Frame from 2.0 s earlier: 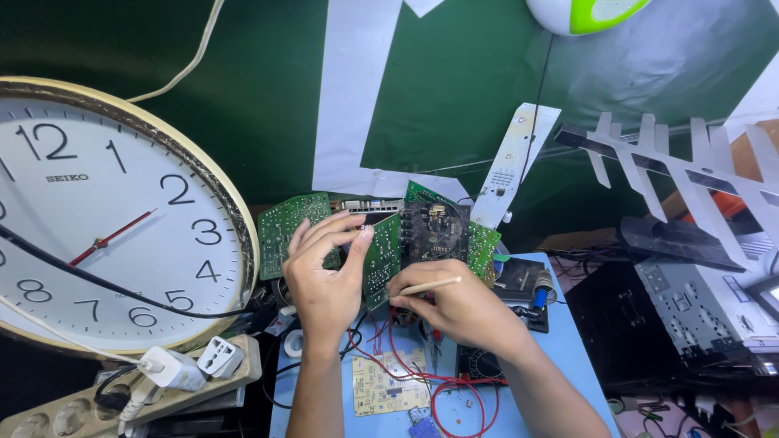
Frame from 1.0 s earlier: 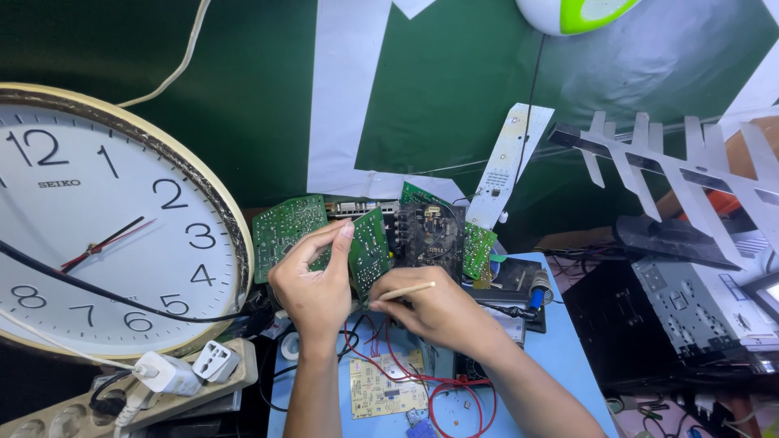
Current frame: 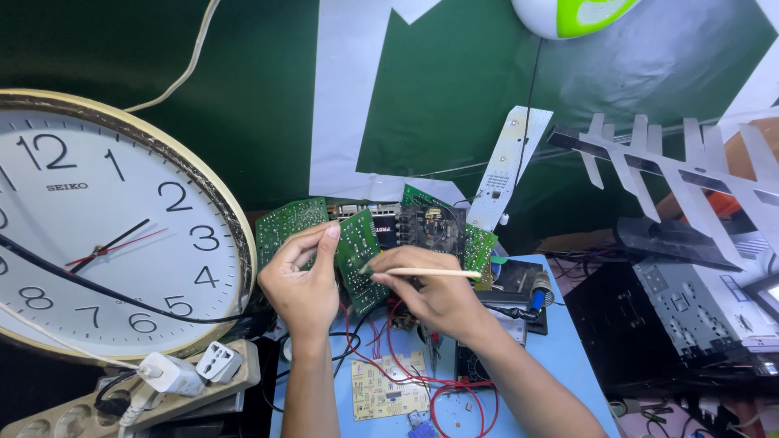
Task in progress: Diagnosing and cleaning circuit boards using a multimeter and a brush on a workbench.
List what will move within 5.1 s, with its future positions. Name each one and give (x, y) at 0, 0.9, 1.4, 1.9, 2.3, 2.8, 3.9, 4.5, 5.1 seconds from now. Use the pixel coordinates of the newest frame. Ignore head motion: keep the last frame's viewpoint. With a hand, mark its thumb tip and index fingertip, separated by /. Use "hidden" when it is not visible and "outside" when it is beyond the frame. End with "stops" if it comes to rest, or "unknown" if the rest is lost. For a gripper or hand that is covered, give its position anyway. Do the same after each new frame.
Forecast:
green and brown power supply circuit board: (359, 259) (351, 263) (356, 263) (353, 263) (356, 264) (368, 266) (366, 274) (364, 274) (366, 264)
wooden-handled brush: (422, 273) (414, 272) (428, 250) (425, 257) (421, 262) (424, 255) (415, 249) (408, 263) (403, 266)
left hand: (336, 228)/(334, 230) (322, 227)/(321, 230) (325, 228)/(324, 231) (326, 227)/(325, 229) (330, 227)/(330, 232) (347, 228)/(348, 232) (353, 233)/(352, 232) (351, 230)/(349, 229) (348, 228)/(348, 229)
right hand: (374, 275)/(372, 276) (379, 288)/(377, 290) (386, 275)/(384, 273) (386, 287)/(383, 287) (378, 290)/(376, 293) (379, 279)/(383, 272) (367, 284)/(376, 276) (368, 290)/(370, 288) (369, 290)/(371, 288)

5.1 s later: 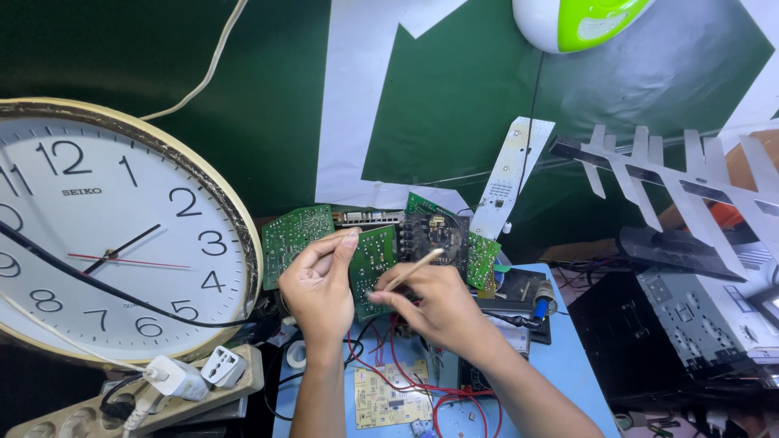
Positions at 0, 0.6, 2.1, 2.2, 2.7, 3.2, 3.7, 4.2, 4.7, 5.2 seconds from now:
green and brown power supply circuit board: (371, 270) (368, 267) (379, 272) (374, 264) (382, 273) (374, 272) (374, 277) (380, 277) (374, 278) (364, 288)
wooden-handled brush: (408, 273) (419, 264) (442, 275) (414, 270) (436, 259) (433, 248) (440, 244) (436, 255) (453, 264) (464, 256)
left hand: (354, 235)/(355, 236) (346, 235)/(347, 237) (349, 232)/(351, 236) (345, 232)/(347, 236) (355, 234)/(354, 235) (349, 232)/(348, 234) (355, 234)/(354, 234) (353, 234)/(352, 236) (349, 235)/(351, 236) (334, 238)/(337, 236)
right hand: (374, 296)/(377, 294) (374, 283)/(379, 284) (384, 269)/(379, 273) (380, 287)/(373, 290) (392, 267)/(380, 267) (395, 264)/(385, 268) (398, 265)/(394, 270) (389, 270)/(392, 259) (389, 271)/(391, 266) (394, 267)/(380, 255)

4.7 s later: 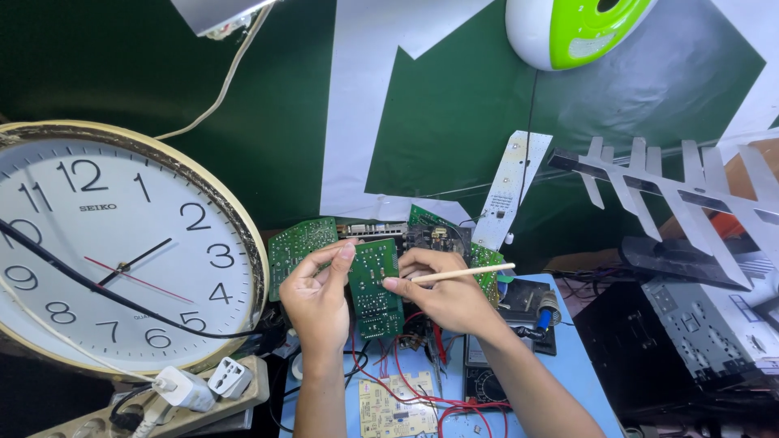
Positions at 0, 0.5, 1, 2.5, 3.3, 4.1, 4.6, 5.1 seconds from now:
green and brown power supply circuit board: (376, 288) (366, 298) (374, 309) (394, 285) (392, 290) (390, 286) (385, 285) (382, 280)
wooden-handled brush: (453, 274) (464, 266) (461, 268) (480, 235) (475, 230) (474, 236) (473, 239) (468, 248)
left hand: (351, 246)/(353, 248) (336, 250)/(340, 248) (358, 259)/(364, 263) (386, 287)/(385, 272) (374, 277)/(363, 260) (395, 284)/(370, 252) (389, 282)/(366, 242) (399, 301)/(364, 239)
right hand: (390, 281)/(393, 276) (395, 278)/(382, 265) (387, 299)/(378, 290) (400, 264)/(400, 264) (410, 265)/(399, 270) (397, 251)/(383, 244) (396, 260)/(387, 253) (390, 261)/(388, 254)

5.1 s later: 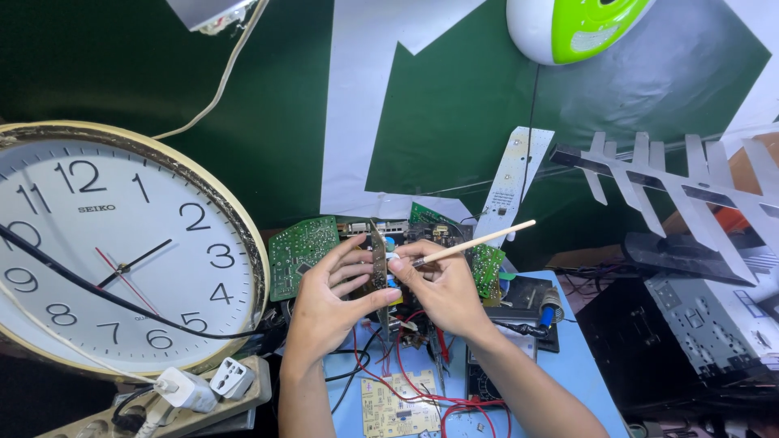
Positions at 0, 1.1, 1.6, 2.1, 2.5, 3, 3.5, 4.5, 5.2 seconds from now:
green and brown power supply circuit board: (382, 277) (369, 270) (362, 276) (360, 282) (349, 272) (364, 279) (372, 278) (382, 287) (385, 281)
wooden-handled brush: (469, 245) (443, 255) (454, 304) (431, 306) (452, 307) (464, 321) (469, 309) (479, 302) (475, 281)
left hand: (399, 299)/(364, 237) (382, 308)/(348, 224) (375, 311)/(346, 227) (369, 316)/(351, 243) (356, 301)/(328, 225) (371, 313)/(343, 228) (378, 303)/(355, 233) (382, 284)/(364, 236) (391, 282)/(361, 236)
right hand: (391, 259)/(389, 252) (391, 275)/(396, 298) (388, 283)/(391, 263) (387, 280)/(391, 267) (382, 288)/(385, 275) (391, 272)/(388, 263) (403, 264)/(401, 243) (404, 272)/(420, 272) (406, 270)/(410, 274)

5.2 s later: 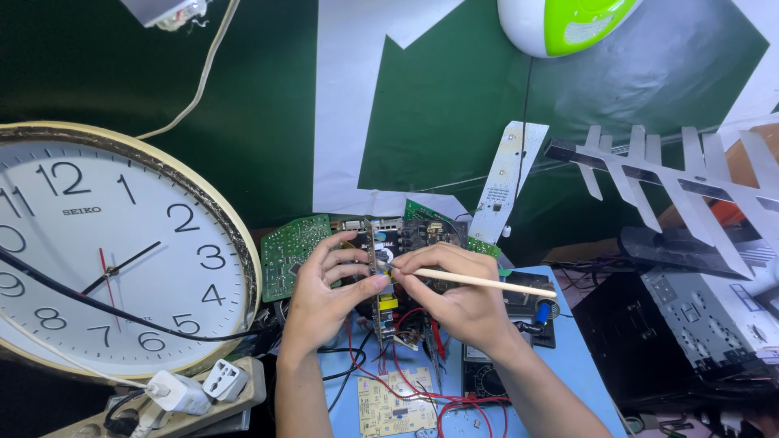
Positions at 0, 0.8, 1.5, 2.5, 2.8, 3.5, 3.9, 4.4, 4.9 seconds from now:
green and brown power supply circuit board: (379, 280) (377, 281) (376, 293) (368, 277) (366, 276) (359, 272) (347, 266) (338, 259) (332, 254)
wooden-handled brush: (469, 280) (460, 274) (481, 282) (461, 290) (456, 282) (441, 274) (435, 306) (436, 303) (430, 297)
left hand: (385, 281)/(354, 234) (385, 287)/(357, 233) (368, 283)/(374, 231) (358, 260)/(360, 223) (351, 258)/(354, 223) (351, 263)/(341, 217) (338, 256)/(328, 218) (333, 257)/(316, 215) (324, 256)/(303, 211)
right hand: (399, 269)/(402, 273) (401, 260)/(401, 265) (404, 273)/(416, 258) (399, 294)/(408, 278) (385, 275)/(401, 275) (378, 270)/(392, 274) (366, 291)/(378, 299) (367, 307)/(379, 302) (369, 309)/(382, 312)

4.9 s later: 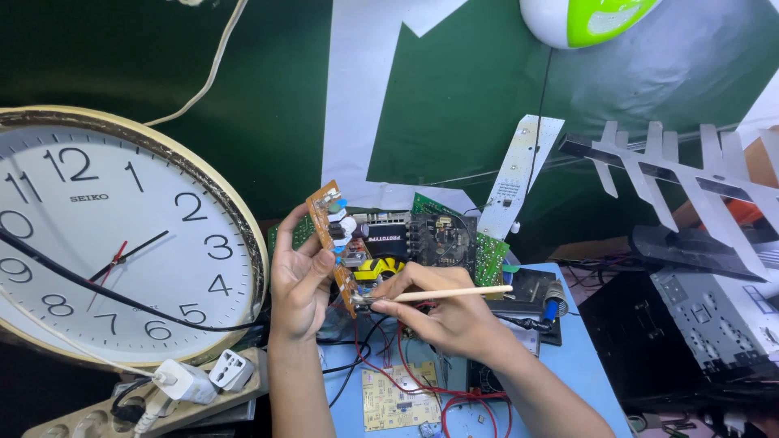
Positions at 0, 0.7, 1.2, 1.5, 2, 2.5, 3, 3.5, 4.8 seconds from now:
green and brown power supply circuit board: (338, 248) (351, 250) (354, 252) (356, 252) (353, 249) (345, 249) (334, 247) (332, 245) (326, 252)
wooden-handled brush: (438, 294) (449, 278) (438, 287) (431, 289) (442, 293) (433, 309) (433, 316) (445, 315) (440, 286)
left hand: (331, 251)/(309, 204) (348, 264)/(308, 197) (352, 272)/(304, 199) (353, 270)/(306, 198) (353, 265)/(299, 194) (348, 260)/(288, 193) (332, 254)/(277, 196) (334, 252)/(273, 195) (313, 266)/(297, 198)
right hand: (377, 305)/(389, 308) (389, 292)/(397, 291) (393, 296)/(396, 301) (390, 298)/(393, 299) (392, 298)/(395, 303) (390, 307)/(387, 314) (390, 310)/(390, 320) (390, 303)/(390, 308) (384, 299)/(390, 296)

